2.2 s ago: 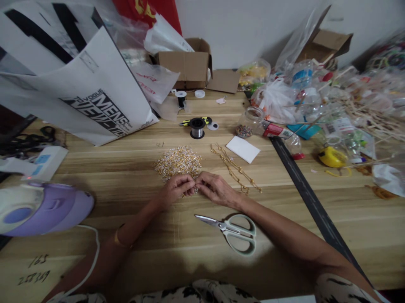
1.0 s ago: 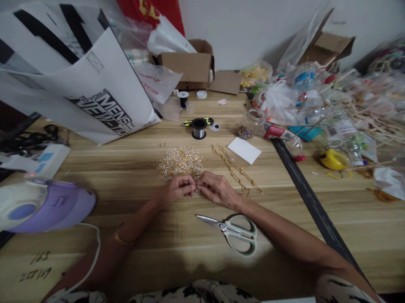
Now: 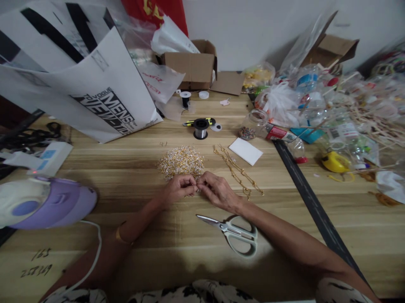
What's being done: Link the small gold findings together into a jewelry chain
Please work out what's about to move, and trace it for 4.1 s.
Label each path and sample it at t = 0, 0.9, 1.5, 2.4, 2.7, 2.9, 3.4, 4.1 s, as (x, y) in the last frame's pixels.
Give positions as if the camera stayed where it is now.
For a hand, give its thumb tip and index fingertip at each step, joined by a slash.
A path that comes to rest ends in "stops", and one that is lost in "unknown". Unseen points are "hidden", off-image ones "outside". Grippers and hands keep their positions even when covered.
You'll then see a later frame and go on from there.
right hand: (202, 187)/(200, 190) (200, 191)/(198, 189) (201, 186)/(198, 186) (201, 183)/(200, 185) (201, 184)/(200, 186) (201, 185)/(200, 188) (201, 189)/(199, 188) (197, 189)/(196, 179)

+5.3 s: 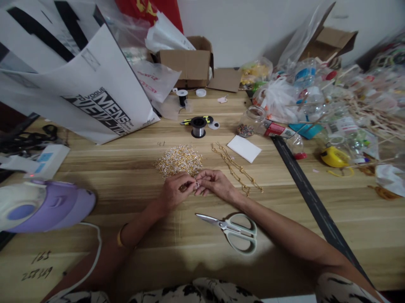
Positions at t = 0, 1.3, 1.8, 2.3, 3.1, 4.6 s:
left hand: (196, 183)/(197, 187) (195, 183)/(196, 186) (196, 183)/(196, 188) (194, 178)/(191, 184) (194, 179)/(189, 181) (197, 189)/(194, 186)

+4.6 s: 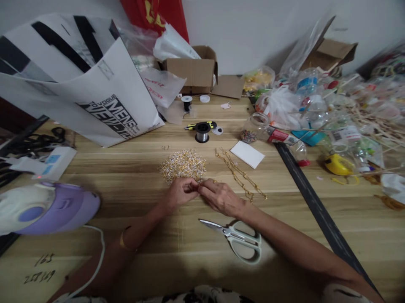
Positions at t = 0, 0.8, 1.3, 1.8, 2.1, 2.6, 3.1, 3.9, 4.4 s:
left hand: (201, 194)/(199, 191) (200, 187)/(197, 189) stops
right hand: (203, 194)/(199, 194) (202, 190)/(201, 186) (203, 191)/(199, 186) (202, 191)/(200, 186) (203, 189)/(202, 189) (204, 187)/(201, 185) (203, 190)/(200, 190) (205, 186)/(203, 186) (202, 191)/(200, 190)

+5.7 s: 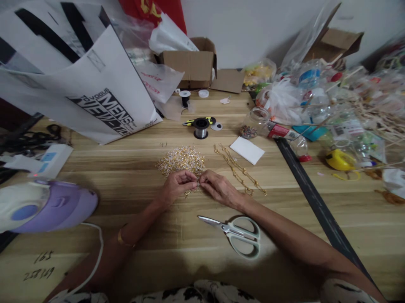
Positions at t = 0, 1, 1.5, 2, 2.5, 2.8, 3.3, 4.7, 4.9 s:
left hand: (200, 185)/(197, 181) (198, 184)/(197, 187) (199, 187)/(197, 189) stops

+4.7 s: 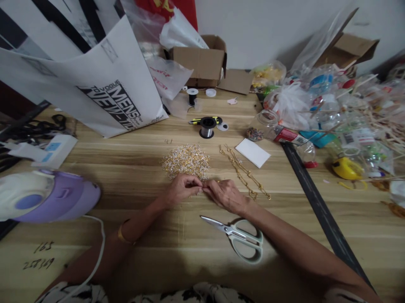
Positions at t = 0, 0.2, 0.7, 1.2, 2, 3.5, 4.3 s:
right hand: (205, 191)/(207, 189) (208, 187)/(207, 186) (209, 190)/(202, 186) (209, 188)/(205, 186) (209, 191)/(202, 187) (206, 182)/(207, 185) (205, 183)/(207, 188)

